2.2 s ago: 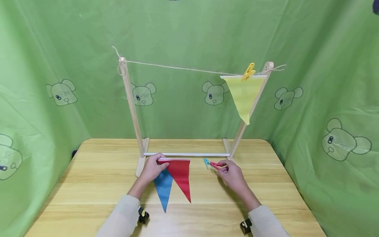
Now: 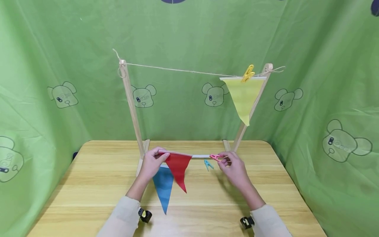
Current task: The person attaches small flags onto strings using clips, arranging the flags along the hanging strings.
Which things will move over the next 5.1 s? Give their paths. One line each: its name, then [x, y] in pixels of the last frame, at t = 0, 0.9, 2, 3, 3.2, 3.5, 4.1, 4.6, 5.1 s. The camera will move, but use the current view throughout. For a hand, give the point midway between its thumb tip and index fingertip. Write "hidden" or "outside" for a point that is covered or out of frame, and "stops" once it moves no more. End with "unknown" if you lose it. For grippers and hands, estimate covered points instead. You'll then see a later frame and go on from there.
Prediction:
red triangular flag: [178, 167] [178, 161] [181, 153] [183, 145] [184, 143] [186, 140] [188, 135] [191, 129] [194, 123]
red clothespin: [216, 157] [216, 150] [219, 139] [223, 126] [223, 124] [222, 121] [221, 115] [221, 107] [222, 98]
left hand: [178, 153] [180, 147] [180, 139] [183, 130] [184, 128] [185, 125] [186, 120] [189, 114] [191, 107]
right hand: [227, 159] [227, 150] [230, 140] [235, 129] [235, 126] [235, 123] [234, 117] [234, 109] [236, 100]

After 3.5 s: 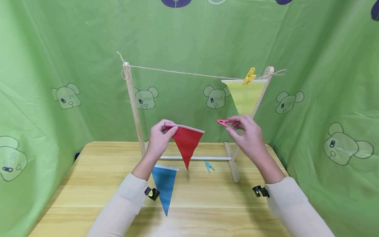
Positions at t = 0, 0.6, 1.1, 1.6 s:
red triangular flag: [187, 141] [190, 137] [193, 131] [196, 125]
red clothespin: [224, 123] [222, 117] [222, 109] [223, 100]
left hand: [186, 126] [188, 121] [190, 116] [193, 109]
right hand: [237, 125] [235, 119] [236, 111] [237, 102]

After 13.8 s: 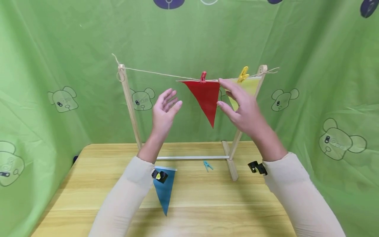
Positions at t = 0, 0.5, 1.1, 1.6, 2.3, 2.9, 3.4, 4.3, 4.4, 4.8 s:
left hand: [186, 95] [184, 108] [184, 127] [182, 138] [178, 153] [173, 161] [169, 164] [166, 165] stops
right hand: [227, 92] [228, 111] [228, 127] [227, 138] [221, 151] [218, 159] [215, 162] [215, 166] stops

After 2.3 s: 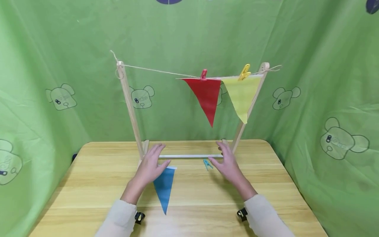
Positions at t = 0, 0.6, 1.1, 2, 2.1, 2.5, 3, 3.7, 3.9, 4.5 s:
left hand: [177, 152] [172, 160] [168, 162] [166, 163] stops
right hand: [221, 149] [218, 158] [215, 160] [215, 164] stops

